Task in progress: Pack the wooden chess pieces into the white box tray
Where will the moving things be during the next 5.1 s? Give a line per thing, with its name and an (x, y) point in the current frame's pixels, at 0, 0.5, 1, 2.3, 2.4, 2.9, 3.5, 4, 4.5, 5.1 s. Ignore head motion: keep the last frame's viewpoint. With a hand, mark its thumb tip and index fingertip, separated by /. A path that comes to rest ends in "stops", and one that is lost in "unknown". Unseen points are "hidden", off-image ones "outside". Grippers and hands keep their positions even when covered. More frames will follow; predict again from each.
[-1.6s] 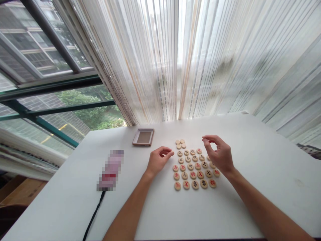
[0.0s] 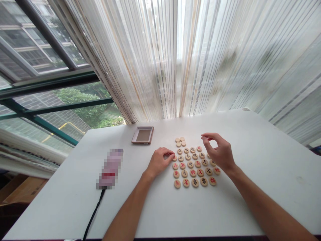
round wooden chess piece with red character: (184, 143) (184, 143) (184, 141) (179, 152) (176, 151) (172, 149) (181, 153) (172, 152) (173, 154) hidden
left hand: (175, 154)/(176, 154) (173, 151)/(174, 152) (172, 151)/(173, 153) (179, 156)/(179, 151) (177, 153)/(176, 150) (173, 147)/(173, 143) (181, 157)/(181, 150) (174, 153)/(176, 151) (176, 158)/(177, 154) (177, 162)/(177, 156)
right hand: (205, 138)/(203, 136) (188, 142)/(186, 139) (184, 142)/(179, 138) (183, 153)/(180, 151) (184, 152)/(180, 150) (190, 150)/(187, 147) (185, 156)/(179, 152) (193, 149)/(188, 146) (196, 147)/(192, 145) (196, 146)/(191, 144)

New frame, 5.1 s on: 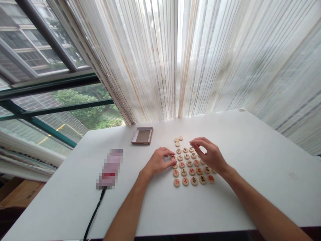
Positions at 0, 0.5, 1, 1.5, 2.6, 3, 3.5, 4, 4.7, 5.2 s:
left hand: (176, 163)/(176, 156) (176, 172)/(168, 163) (177, 183)/(163, 171) (177, 166)/(167, 165) (180, 155)/(180, 152) (179, 153)/(178, 153) (179, 154)/(179, 154) (182, 157)/(181, 151) (184, 160)/(184, 155) (182, 158)/(182, 152)
right hand: (194, 146)/(190, 144) (194, 147)/(189, 144) (194, 148)/(189, 145) (191, 149)/(189, 146) (185, 157)/(179, 152) (184, 159)/(180, 155) (184, 159)/(181, 154) (185, 157)/(181, 151) (183, 156)/(184, 155) (185, 158)/(182, 151)

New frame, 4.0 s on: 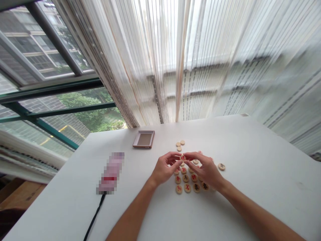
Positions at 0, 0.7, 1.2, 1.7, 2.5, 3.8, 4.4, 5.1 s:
round wooden chess piece with red character: (183, 158) (185, 160) (184, 159) (182, 160) (182, 161) (171, 150) (169, 153) (170, 153)
left hand: (183, 162)/(183, 156) (186, 165)/(186, 160) (184, 163)/(183, 157) (184, 162)/(180, 159) (184, 163)/(180, 160) (173, 152)/(171, 147) stops
right hand: (186, 162)/(183, 155) (185, 160)/(186, 160) (186, 163)/(183, 156) (184, 166)/(180, 160) (185, 165)/(181, 160) (190, 160)/(185, 153) (191, 159)/(186, 153) (196, 154)/(191, 149)

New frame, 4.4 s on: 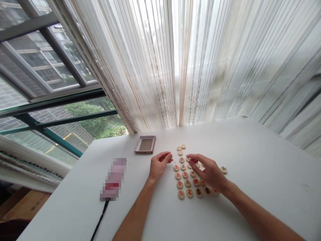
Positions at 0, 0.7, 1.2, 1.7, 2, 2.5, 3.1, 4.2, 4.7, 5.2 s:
round wooden chess piece with black character: (184, 147) (184, 147) (184, 147) (184, 147) (184, 147) (184, 147) (186, 147) (194, 157) (194, 157) (181, 161)
left hand: (171, 154)/(171, 152) (172, 155)/(172, 153) (174, 158)/(174, 156) (174, 158)/(174, 158) (175, 160)/(176, 158) (175, 159)/(176, 157) (173, 156)/(175, 153) (171, 157)/(172, 154) (174, 159)/(176, 155) (183, 165)/(182, 161)
right hand: (191, 162)/(186, 157) (196, 157)/(191, 152) (195, 158)/(190, 154) (195, 157)/(190, 155) (195, 156)/(191, 154) (186, 148)/(182, 146) (187, 149)/(183, 146) (195, 153)/(193, 155) (194, 153)/(192, 156) (188, 166)/(183, 161)

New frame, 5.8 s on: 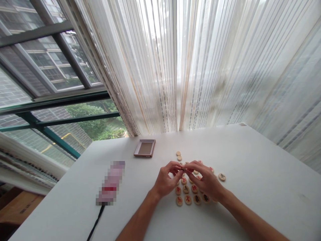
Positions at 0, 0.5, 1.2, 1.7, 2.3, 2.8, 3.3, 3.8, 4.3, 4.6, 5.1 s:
round wooden chess piece with black character: (183, 168) (183, 168) (183, 170) (183, 170) (182, 171) (183, 170) (183, 169) (183, 170) (183, 170) (184, 169) (170, 163)
left hand: (184, 171)/(183, 168) (184, 172)/(183, 167) (184, 172)/(183, 169) (183, 173)/(185, 167) (184, 172)/(184, 169) (184, 171)/(184, 169) (184, 173)/(184, 167) (184, 172)/(184, 167) (183, 170)/(184, 168) (184, 173)/(184, 167) (173, 162)/(171, 161)
right hand: (188, 173)/(181, 167) (186, 174)/(181, 167) (185, 176)/(182, 173) (186, 175)/(184, 172) (186, 176)/(184, 173) (186, 175)/(184, 173) (186, 175)/(184, 171) (186, 175)/(184, 171) (186, 175)/(183, 171) (187, 174)/(184, 171) (190, 170)/(185, 166)

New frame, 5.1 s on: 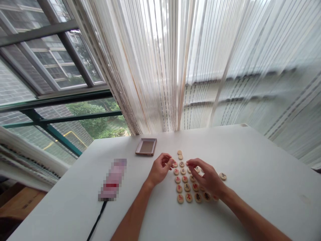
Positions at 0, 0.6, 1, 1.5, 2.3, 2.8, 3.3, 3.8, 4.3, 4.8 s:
round wooden chess piece with black character: (172, 161) (170, 167) (170, 171) (169, 172) hidden hidden (169, 172) stops
round wooden chess piece: (180, 153) (180, 153) (180, 153) (180, 153) (180, 148) (185, 165) (175, 159) (176, 162) (172, 159) (168, 155)
left hand: (174, 160)/(172, 159) (173, 166)/(170, 165) (172, 169)/(171, 170) (171, 167)/(171, 167) (172, 161)/(174, 160) (186, 170)/(185, 163) (175, 159)/(174, 157) (178, 164)/(175, 162) (172, 159)/(172, 157) (169, 158)/(167, 155)
right hand: (191, 168)/(187, 165) (192, 168)/(188, 163) (192, 168)/(187, 163) (192, 159)/(189, 157) (178, 148)/(178, 147) (187, 164)/(189, 165) (188, 162)/(187, 164) (189, 164)/(187, 165) (192, 161)/(190, 161) (193, 160)/(192, 160)

